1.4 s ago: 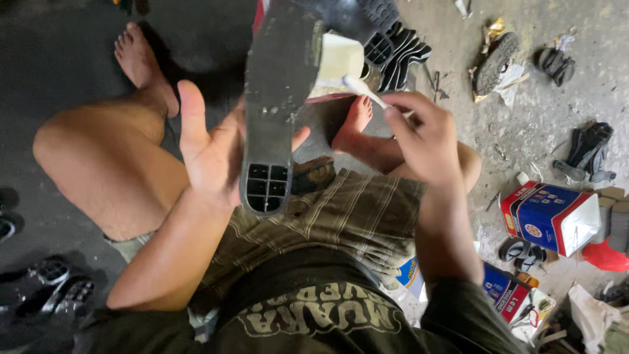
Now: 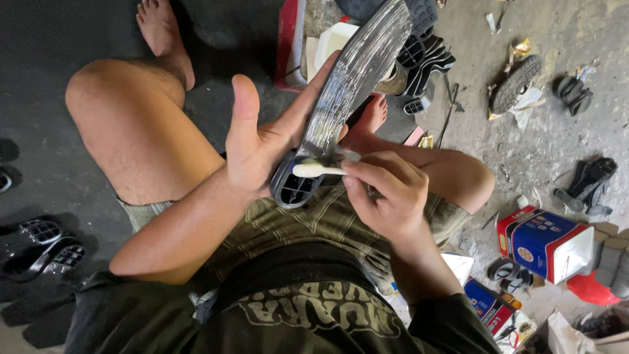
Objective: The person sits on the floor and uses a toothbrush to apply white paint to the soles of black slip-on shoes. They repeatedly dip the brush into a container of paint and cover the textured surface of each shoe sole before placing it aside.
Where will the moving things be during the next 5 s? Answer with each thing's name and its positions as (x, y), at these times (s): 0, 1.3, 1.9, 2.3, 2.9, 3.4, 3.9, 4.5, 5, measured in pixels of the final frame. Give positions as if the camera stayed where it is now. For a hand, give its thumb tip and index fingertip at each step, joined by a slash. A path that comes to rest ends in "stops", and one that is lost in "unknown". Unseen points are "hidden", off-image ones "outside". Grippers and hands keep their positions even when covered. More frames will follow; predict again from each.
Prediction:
white and blue toothbrush: (329, 171) (393, 149) (380, 160) (378, 134) (332, 184) (380, 76) (310, 79) (309, 66) (372, 44)
black shoe sole with grid heel: (339, 98) (329, 58) (251, 60) (194, 98) (253, 179) (238, 174) (143, 249) (84, 295) (101, 282)
left hand: (228, 76)/(344, 67) (311, 154)/(312, 63) (306, 158)/(288, 70) (319, 152)/(317, 111) (321, 126)/(302, 123) (313, 136)/(292, 109) unknown
right hand: (349, 170)/(351, 164) (399, 161)/(404, 151) (394, 160)/(407, 156) (396, 143)/(407, 140) (356, 174)/(365, 168) (387, 108)/(393, 104) (326, 91)/(326, 83) (321, 77)/(321, 70) (359, 60)/(369, 52)

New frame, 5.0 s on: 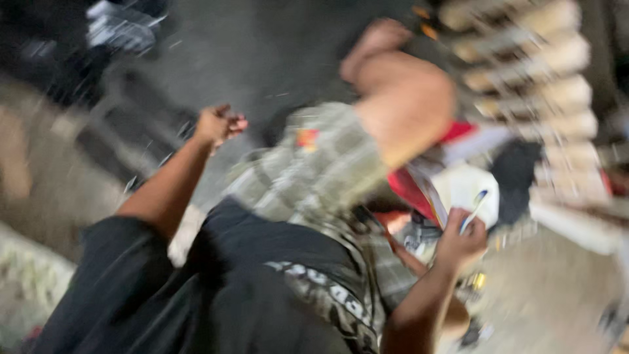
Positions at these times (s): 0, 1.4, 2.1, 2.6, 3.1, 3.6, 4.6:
white and blue toothbrush: (473, 213) (484, 236) (478, 224) (485, 241) (506, 244) (498, 241) (470, 258)
black shoe sole with grid heel: (513, 182) (460, 152) (423, 178) (419, 215) (417, 215) (414, 208) (417, 197)
left hand: (239, 104)/(238, 98) (513, 196)/(516, 195) (500, 173)/(494, 189) (506, 177)/(497, 221) (496, 177)/(489, 227) (480, 159)/(492, 224) (477, 137)/(502, 209)
right hand: (458, 211)/(464, 214) (466, 246)/(466, 241) (475, 242)/(478, 235) (473, 253)/(484, 250) (494, 260)/(503, 257) (483, 255)/(493, 252) (473, 273)/(484, 274)

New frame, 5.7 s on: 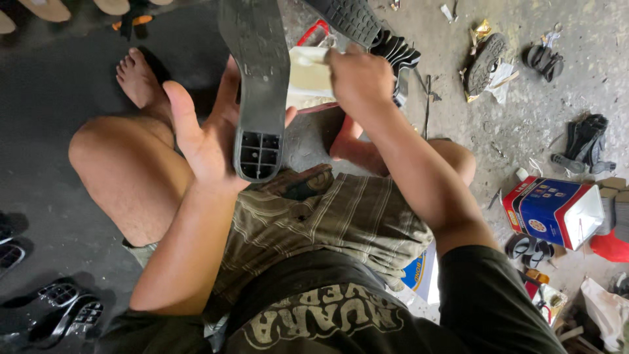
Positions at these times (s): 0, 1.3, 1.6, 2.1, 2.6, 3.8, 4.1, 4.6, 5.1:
white and blue toothbrush: (322, 62) (340, 86) (320, 118) (338, 91) (340, 112) (346, 104) (347, 103) (346, 111) (348, 124)
black shoe sole with grid heel: (261, 79) (317, 108) (298, 93) (305, 99) (299, 102) (246, 54) (259, 50) (290, 68) (214, 78)
left hand: (162, 93)/(249, 58) (215, 111)/(310, 93) (208, 106)/(298, 70) (208, 104)/(299, 73) (179, 102)/(288, 72) (242, 84)/(245, 63) (255, 108)/(258, 69) (276, 136)/(284, 92) (279, 147)/(249, 87)
right hand: (338, 69)/(335, 65) (359, 99)/(360, 88) (338, 124)/(339, 114) (352, 110)/(353, 104) (361, 120)/(361, 112) (338, 69)/(334, 67) (371, 106)/(366, 102) (361, 123)/(361, 115) (357, 129)/(359, 123)

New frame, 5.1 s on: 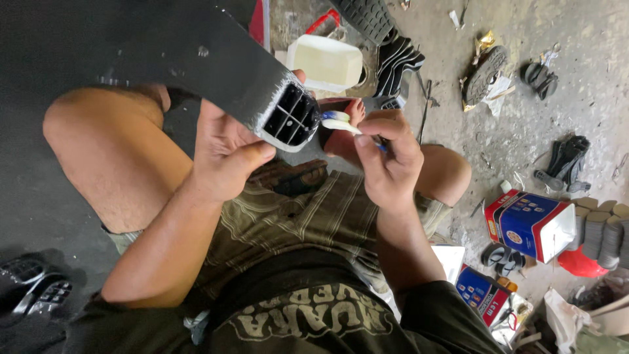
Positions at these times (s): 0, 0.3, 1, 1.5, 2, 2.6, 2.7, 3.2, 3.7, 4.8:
white and blue toothbrush: (349, 128) (343, 147) (324, 142) (331, 97) (306, 77) (308, 78) (324, 59) (402, 7) outside (471, 37)
black shoe sole with grid heel: (211, 64) (175, 159) (239, 192) (110, 116) (73, 227) (85, 274) (85, 274) hidden hidden hidden
black shoe sole with grid heel: (366, 17) (366, 17) (366, 17) (366, 17) (366, 17) (366, 17) (366, 15) (368, 4) outside (307, 113)
left hand: (276, 146)/(250, 78) (293, 134)/(279, 93) (295, 154)/(284, 150) (164, 204)/(154, 174) (14, 258)/(41, 247) (88, 274)/(99, 278) (74, 250)/(69, 248) (178, 15)/(183, 17) (307, 43)/outside (325, 132)/(343, 65)
right hand: (358, 134)/(362, 128) (349, 147)/(349, 141) (343, 145)/(344, 136) (348, 112)/(348, 103) (324, 92)/(320, 84) (317, 87)/(315, 79) (334, 76)/(334, 68) (370, 19)/outside (349, 20)/outside (427, 77)/(446, 49)

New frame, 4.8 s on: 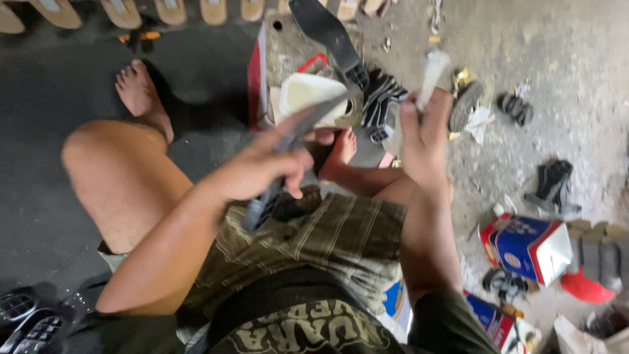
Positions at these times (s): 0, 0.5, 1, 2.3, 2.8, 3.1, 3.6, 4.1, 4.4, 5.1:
white and blue toothbrush: (429, 84) (316, 89) (348, 124) (338, 97) (356, 106) (366, 105) (337, 129) (349, 96) (333, 103) (319, 133)
black shoe sole with grid heel: (290, 148) (244, 128) (258, 145) (274, 157) (266, 157) (269, 159) (268, 156) (261, 122) (262, 109) (296, 124)
left hand: (306, 164)/(321, 108) (220, 103)/(256, 84) (186, 88)/(272, 83) (200, 106)/(297, 110) (186, 102)/(291, 108) (187, 106)/(294, 111) (177, 107)/(287, 114) (196, 83)/(271, 85) (187, 88)/(270, 86) (184, 110)/(287, 100)
right hand: (396, 116)/(410, 93) (333, 99)/(325, 92) (360, 145)/(356, 130) (349, 131)/(348, 121) (366, 136)/(365, 125) (375, 127)/(376, 115) (358, 148)/(355, 140) (364, 111)/(361, 100) (340, 107)/(336, 103) (331, 152)/(331, 147)

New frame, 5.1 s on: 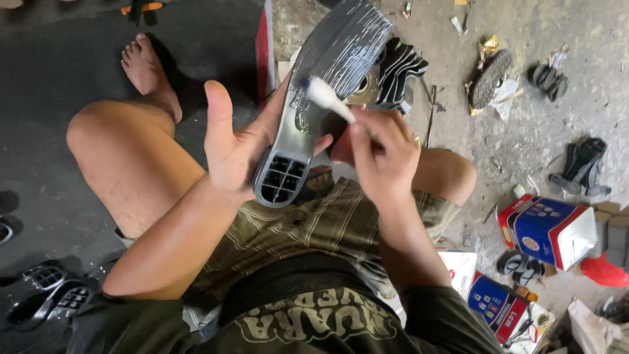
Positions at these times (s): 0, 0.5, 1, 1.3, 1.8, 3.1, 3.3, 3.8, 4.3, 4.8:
white and blue toothbrush: (339, 108) (342, 104) (313, 152) (326, 139) (338, 192) (359, 106) (361, 123) (346, 139) (347, 120) (319, 166)
black shoe sole with grid heel: (314, 98) (321, 108) (303, 99) (313, 103) (281, 93) (245, 30) (261, 45) (266, 45) (191, 85) (223, 180)
left hand: (197, 85)/(306, 72) (214, 96)/(316, 77) (200, 89)/(306, 59) (200, 88)/(312, 68) (165, 95)/(266, 53) (246, 97)/(249, 61) (262, 120)/(268, 87) (271, 134)/(274, 93) (285, 144)/(274, 84) (293, 124)/(274, 103)
right hand: (352, 129)/(353, 123) (363, 121)/(365, 111) (335, 158)/(336, 149) (348, 145)/(345, 137) (325, 199)/(331, 170) (376, 109)/(374, 102) (372, 135)/(371, 122) (365, 141)/(367, 134) (364, 130)/(369, 124) (342, 160)/(345, 153)

